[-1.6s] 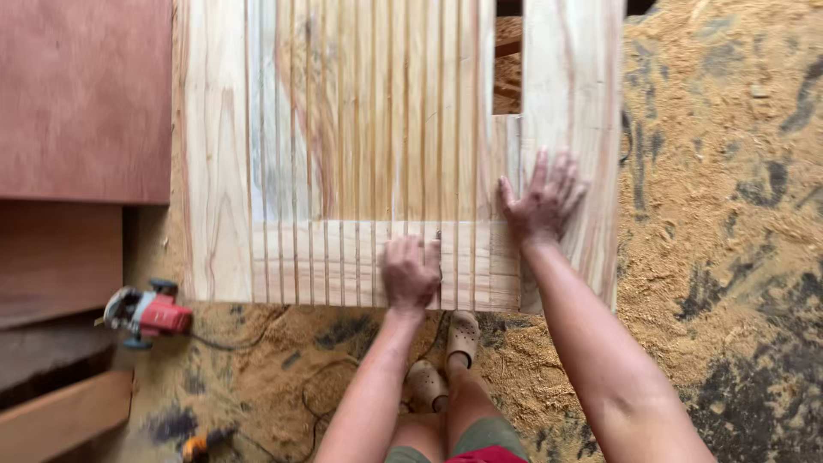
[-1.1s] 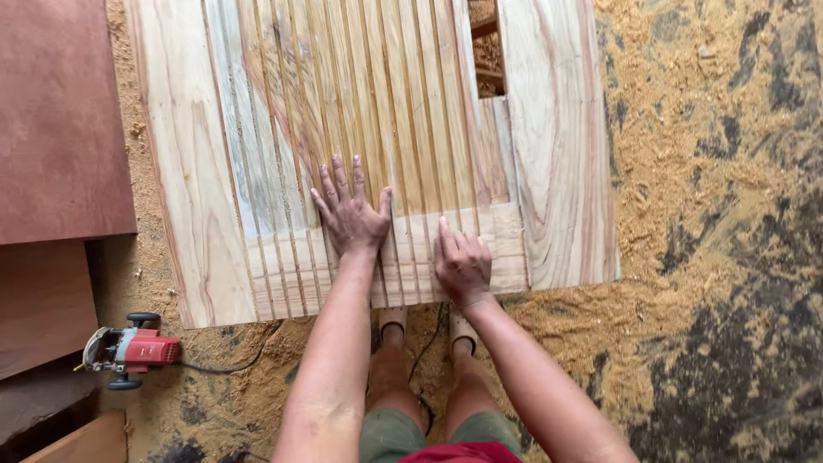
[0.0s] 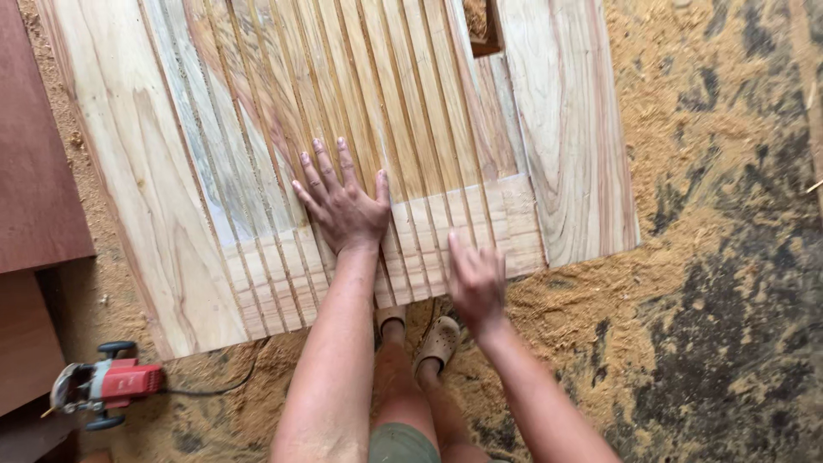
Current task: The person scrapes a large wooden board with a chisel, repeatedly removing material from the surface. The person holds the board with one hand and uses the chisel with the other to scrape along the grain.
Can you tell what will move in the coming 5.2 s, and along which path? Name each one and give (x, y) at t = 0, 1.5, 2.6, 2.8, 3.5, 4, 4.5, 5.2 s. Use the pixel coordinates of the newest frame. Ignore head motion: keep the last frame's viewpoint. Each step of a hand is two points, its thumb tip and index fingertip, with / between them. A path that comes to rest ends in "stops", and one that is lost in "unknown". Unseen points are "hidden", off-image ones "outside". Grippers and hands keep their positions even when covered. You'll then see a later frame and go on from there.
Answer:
small dark scraping tool: (451, 235) (436, 150) (416, 70) (426, 115) (412, 45) (407, 52) (422, 122) (418, 55)
right hand: (450, 244)/(453, 226) (437, 174)/(439, 156) (421, 94)/(422, 77) (426, 114)/(427, 95) (416, 71)/(417, 54) (412, 73)/(410, 54) (429, 121)/(424, 99) (426, 71)/(422, 47)

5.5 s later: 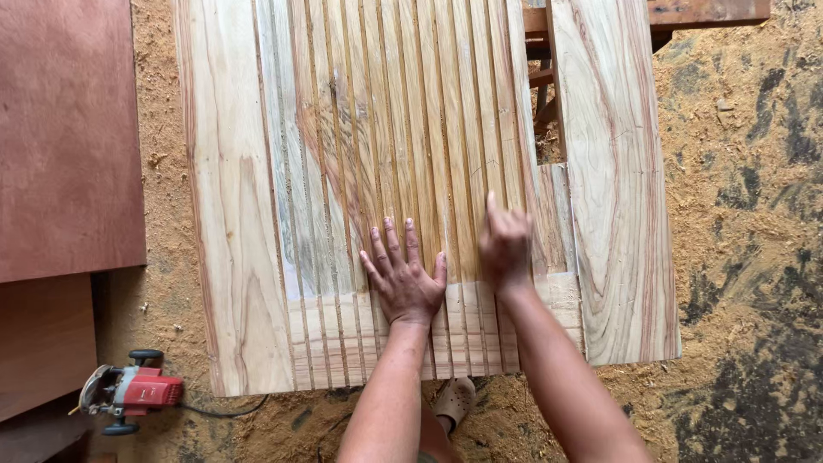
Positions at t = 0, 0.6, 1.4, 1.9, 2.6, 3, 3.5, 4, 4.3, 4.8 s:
small dark scraping tool: (489, 201) (493, 204) (505, 311) (520, 311) (525, 295) (538, 297) (548, 297) (545, 315) (536, 324) (541, 358)
left hand: (438, 254)/(405, 220) (446, 250)/(410, 218) (462, 332)/(430, 295) (349, 416)/(341, 405) (347, 393)/(340, 380) (340, 400)/(340, 395) (330, 416)/(319, 400) (321, 421)/(328, 409) (378, 404)/(374, 394) (474, 318)/(433, 283)
right hand: (488, 211)/(488, 192) (495, 221)/(495, 206) (514, 323)/(512, 311) (526, 323)/(524, 304) (527, 305)/(525, 290) (539, 312)/(535, 302) (548, 308)/(550, 291) (548, 323)/(549, 305) (542, 333)/(544, 316) (537, 363)/(541, 346)

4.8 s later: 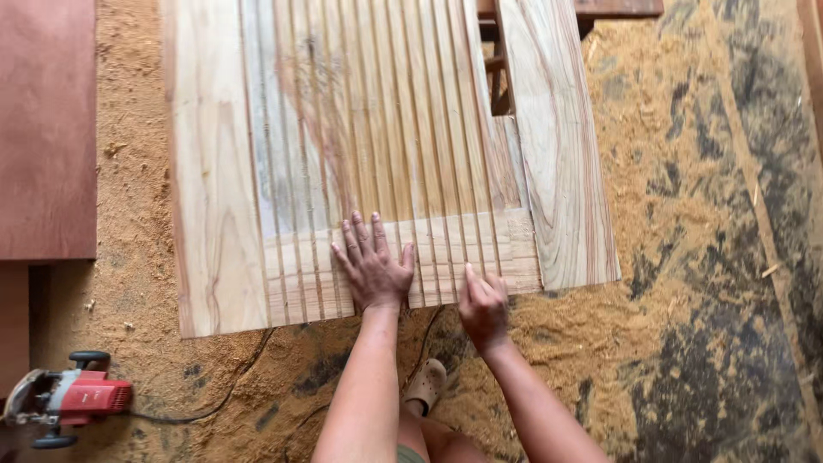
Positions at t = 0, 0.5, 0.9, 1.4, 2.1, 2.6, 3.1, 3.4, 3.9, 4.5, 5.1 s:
small dark scraping tool: (465, 270) (466, 251) (469, 260) (463, 218) (449, 135) (452, 151) (453, 167) (459, 184) (468, 261) (466, 248) (460, 207)
right hand: (462, 274)/(465, 261) (465, 258)/(467, 253) (466, 264)/(468, 257) (465, 227)/(466, 216) (454, 153)/(452, 143) (455, 156)/(451, 144) (455, 170)/(451, 168) (460, 184)/(459, 175) (465, 260)/(470, 249) (464, 251)/(465, 244) (460, 217)/(462, 208)

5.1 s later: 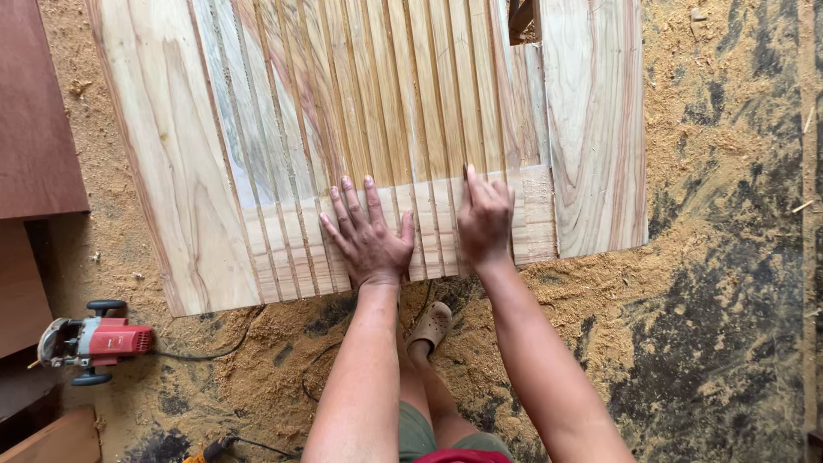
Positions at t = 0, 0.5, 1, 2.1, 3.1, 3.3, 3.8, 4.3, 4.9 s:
small dark scraping tool: (465, 172) (463, 150) (465, 159) (462, 270) (472, 165) (462, 61) (442, 18) outside outside
left hand: (405, 212)/(363, 180) (406, 215)/(365, 181) (407, 213)/(365, 181) (406, 217)/(364, 183) (411, 209)/(370, 175) (413, 204)/(372, 170) (418, 79)/(386, 39) (422, 26)/outside (424, 20)/outside
right hand: (465, 186)/(468, 174) (465, 163)/(466, 148) (467, 177)/(470, 162) (462, 279)/(463, 266) (473, 174)/(476, 163) (467, 68)/(466, 58) (448, 16)/(443, 13) outside outside

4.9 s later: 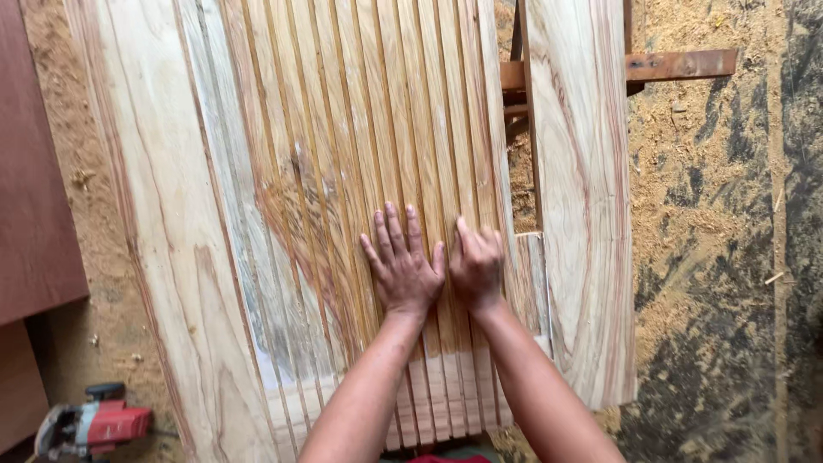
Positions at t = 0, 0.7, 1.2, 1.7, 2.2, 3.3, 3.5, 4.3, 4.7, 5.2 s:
small dark scraping tool: (457, 224) (448, 136) (452, 168) (451, 121) (443, 76) (455, 142) (448, 73) (456, 132) (469, 236) (471, 275)
right hand: (455, 210)/(456, 195) (447, 150)/(447, 144) (450, 153)/(454, 141) (452, 112)/(447, 122) (445, 86)/(439, 102) (454, 130)/(451, 132) (455, 86)/(452, 83) (459, 142)/(457, 139) (473, 251)/(473, 238) (471, 280)/(473, 266)

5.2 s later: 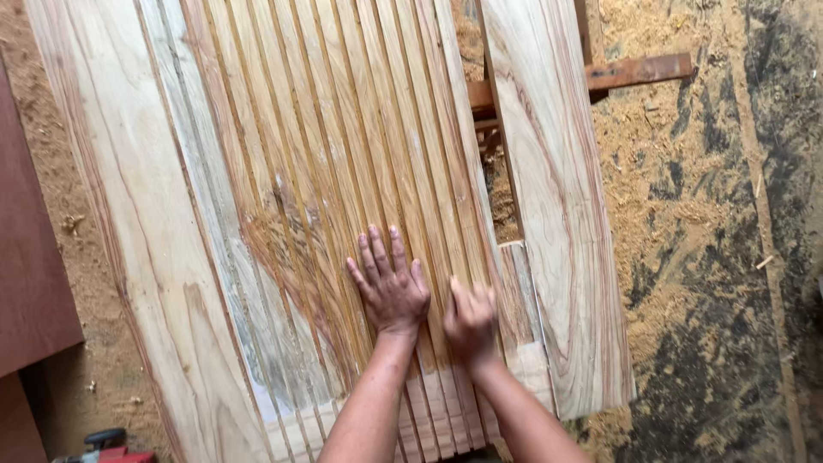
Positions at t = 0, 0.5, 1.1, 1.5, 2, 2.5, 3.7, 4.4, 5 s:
small dark scraping tool: (453, 284) (452, 345) (433, 284) (417, 179) (412, 170) (415, 191) (455, 361) (442, 289) (458, 358)
left hand: (415, 256)/(388, 224) (412, 262)/(388, 230) (397, 310)/(374, 274) (400, 305)/(379, 267) (401, 299)/(380, 262) (400, 296)/(379, 259) (400, 294)/(378, 257) (400, 301)/(379, 267) (400, 309)/(379, 274)
right hand: (454, 289)/(453, 274) (456, 349)/(456, 336) (437, 296)/(437, 286) (424, 187)/(419, 186) (416, 181)/(413, 187) (419, 201)/(417, 204) (455, 348)/(455, 340) (444, 302)/(442, 303) (460, 369)/(459, 359)

